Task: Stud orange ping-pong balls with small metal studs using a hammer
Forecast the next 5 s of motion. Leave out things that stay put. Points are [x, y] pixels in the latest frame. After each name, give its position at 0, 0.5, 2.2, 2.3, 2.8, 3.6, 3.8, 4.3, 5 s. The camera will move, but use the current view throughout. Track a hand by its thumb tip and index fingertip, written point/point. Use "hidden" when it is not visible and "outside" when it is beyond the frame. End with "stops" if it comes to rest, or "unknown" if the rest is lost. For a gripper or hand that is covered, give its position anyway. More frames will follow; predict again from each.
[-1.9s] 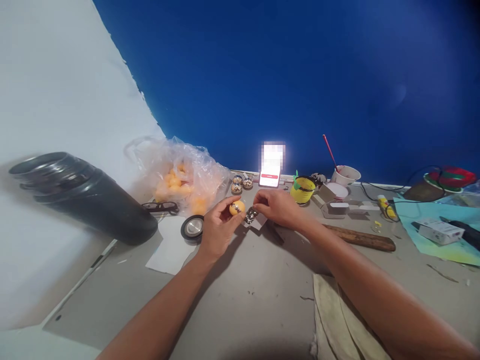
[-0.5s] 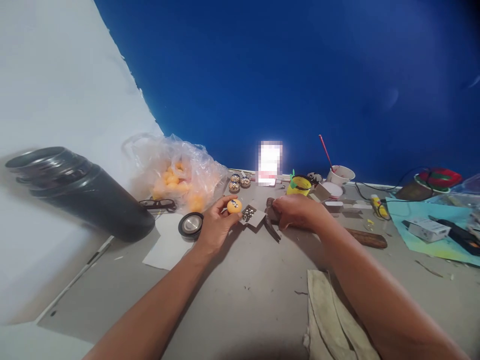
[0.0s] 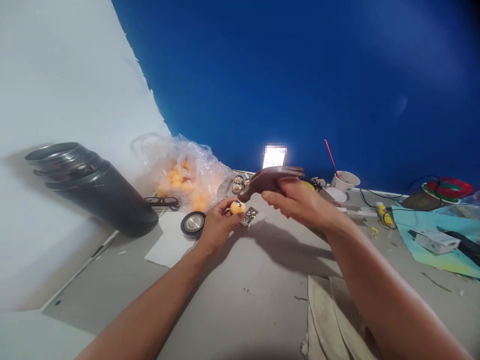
orange ping-pong ball with studs: [237, 208] [241, 212] [236, 209] [237, 212] [239, 212] stops
claw hammer with wooden handle: [283, 184] [293, 200] [295, 246] [291, 252] [279, 263] stops
left hand: [247, 215]/[244, 202] [250, 218]/[248, 205] [243, 214]/[239, 204] [244, 217]/[241, 207] [246, 217]/[244, 208] [249, 219]/[247, 211] [249, 219]/[247, 211] [248, 217]/[244, 210] [247, 218]/[245, 207]
right hand: [264, 195]/[254, 195] [263, 201]/[251, 200] [267, 268]/[259, 264] [266, 270]/[258, 264] [259, 213]/[260, 215] [257, 217]/[259, 217] [258, 217]/[257, 218] [255, 212]/[256, 214] [252, 211]/[252, 212]

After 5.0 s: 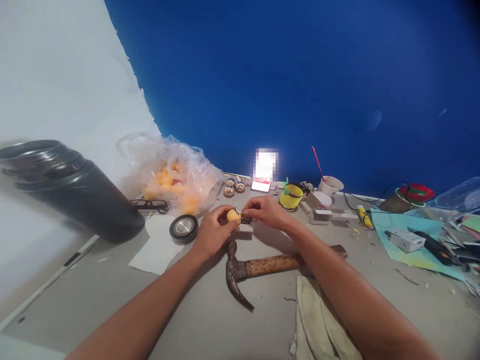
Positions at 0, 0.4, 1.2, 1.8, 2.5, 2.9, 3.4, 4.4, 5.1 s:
orange ping-pong ball with studs: [234, 216] [231, 209] [232, 211] [232, 212] [232, 213] [232, 214] [235, 213] [221, 203] [226, 212]
claw hammer with wooden handle: [271, 265] [271, 265] [271, 265] [271, 265] [271, 265] [271, 265] [271, 265] [277, 205] [267, 203]
left hand: [239, 221]/[237, 210] [239, 216]/[234, 201] [239, 217]/[234, 203] [239, 218]/[233, 205] [240, 219]/[233, 206] [240, 219]/[233, 207] [242, 219]/[236, 207] [227, 210]/[222, 198] [235, 217]/[230, 206]
right hand: [244, 214]/[244, 215] [244, 209]/[243, 208] [239, 213]/[240, 212] [238, 214]/[239, 213] [238, 216]/[239, 215] [238, 217]/[240, 215] [240, 207]/[248, 212] [253, 215]/[243, 207] [249, 209]/[238, 201]

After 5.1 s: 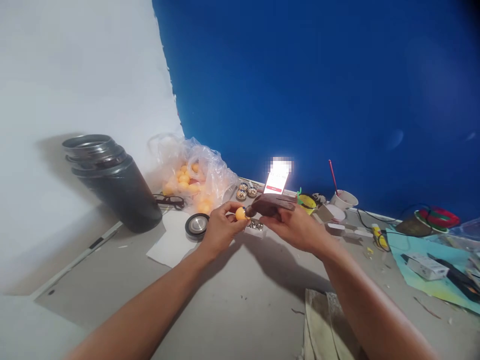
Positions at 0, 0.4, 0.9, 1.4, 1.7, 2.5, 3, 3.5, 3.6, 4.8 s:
claw hammer with wooden handle: [283, 210] [286, 213] [285, 259] [275, 268] [272, 271] stops
left hand: [250, 220]/[245, 209] [249, 221]/[243, 209] [243, 213]/[239, 196] [245, 216]/[240, 203] [245, 216]/[241, 203] [251, 226]/[248, 213] [249, 223]/[246, 210] [248, 221]/[244, 209] [248, 221]/[244, 209] [246, 213]/[244, 211]
right hand: [266, 213]/[256, 205] [269, 221]/[257, 212] [258, 273]/[255, 269] [253, 265]/[252, 263] [260, 221]/[260, 224] [256, 225]/[256, 226] [256, 220]/[257, 221] [254, 223]/[255, 223] [254, 223]/[254, 222] [253, 213]/[253, 219]

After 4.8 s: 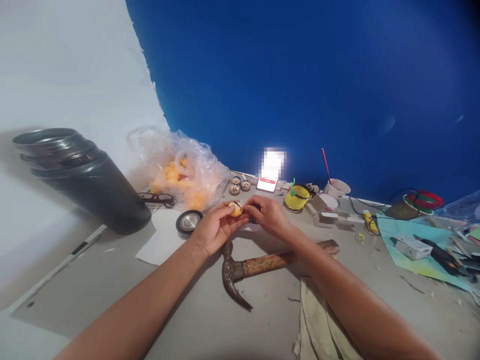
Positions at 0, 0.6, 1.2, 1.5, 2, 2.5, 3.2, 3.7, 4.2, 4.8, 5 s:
orange ping-pong ball with studs: [235, 209] [236, 204] [237, 204] [237, 205] [237, 206] [237, 207] [235, 205] [227, 198] [229, 206] stops
claw hammer with wooden handle: [266, 264] [266, 264] [266, 264] [266, 264] [266, 264] [266, 264] [266, 264] [274, 263] [272, 200] [276, 195] [298, 201]
left hand: [238, 207]/[236, 206] [235, 201]/[237, 194] [239, 204]/[238, 196] [239, 205]/[238, 197] [240, 204]/[239, 197] [242, 207]/[241, 198] [238, 204]/[238, 198] [235, 203]/[231, 191] [240, 210]/[238, 200] [246, 215]/[243, 201] [240, 216]/[237, 208]
right hand: [246, 207]/[245, 213] [246, 206]/[245, 205] [243, 207]/[245, 208] [242, 209]/[245, 208] [242, 208]/[245, 209] [242, 209]/[245, 210] [257, 259]/[259, 245] [259, 266]/[263, 262] [255, 202]/[251, 203] [265, 200]/[253, 198] [281, 215]/[268, 208]

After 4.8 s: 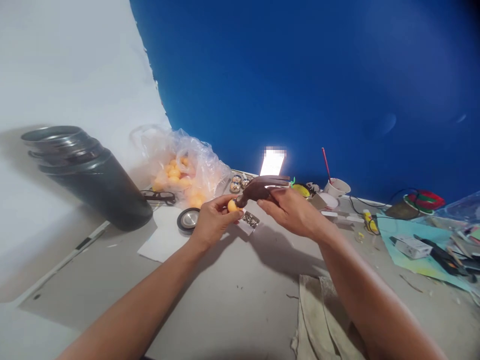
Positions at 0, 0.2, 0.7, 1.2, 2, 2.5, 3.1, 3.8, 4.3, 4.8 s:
orange ping-pong ball with studs: [233, 206] [230, 206] [228, 217] [229, 217] [227, 217] [226, 215] [231, 199] [239, 202] [239, 205] [238, 206]
claw hammer with wooden handle: [276, 193] [298, 199] [289, 247] [269, 268] stops
small cardboard box of metal studs: [249, 221] [249, 221] [250, 223] [250, 223] [248, 224] [247, 221] [247, 211] stops
left hand: [246, 212]/[243, 199] [240, 213]/[238, 205] [235, 221]/[233, 228] [241, 216]/[233, 227] [238, 214]/[234, 226] [238, 212]/[233, 224] [238, 202]/[236, 190] [246, 208]/[241, 196] [245, 212]/[243, 198] [244, 213]/[242, 199]
right hand: [266, 197]/[253, 196] [281, 212]/[269, 205] [263, 273]/[261, 266] [255, 284]/[253, 277] [249, 219]/[252, 220] [250, 219]/[248, 221] [256, 197]/[256, 199] [247, 201]/[250, 203] stops

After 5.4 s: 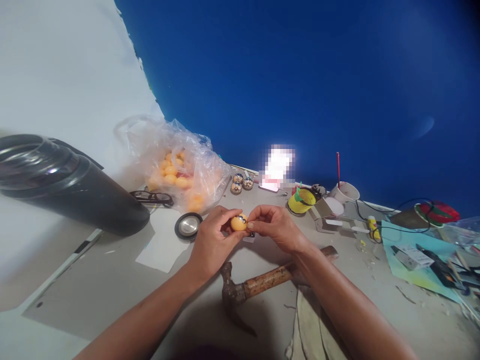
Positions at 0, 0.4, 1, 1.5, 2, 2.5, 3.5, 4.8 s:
orange ping-pong ball with studs: [239, 223] [241, 224] [242, 223] [229, 211] [225, 215] [228, 218] [225, 218] [231, 227]
claw hammer with wooden handle: [266, 281] [266, 281] [266, 281] [269, 278] [276, 220] [296, 217] [276, 271] [257, 275]
left hand: [244, 230]/[243, 214] [248, 231]/[246, 215] [251, 230]/[246, 213] [237, 219]/[233, 201] [238, 224]/[233, 207] [238, 229]/[235, 208] [232, 223]/[231, 207] [239, 230]/[236, 219]
right hand: [245, 227]/[249, 224] [244, 228]/[253, 225] [250, 232]/[258, 239] [251, 291]/[250, 285] [259, 227]/[245, 214] [268, 222]/[248, 207] [241, 286]/[233, 273] [249, 225]/[250, 227]

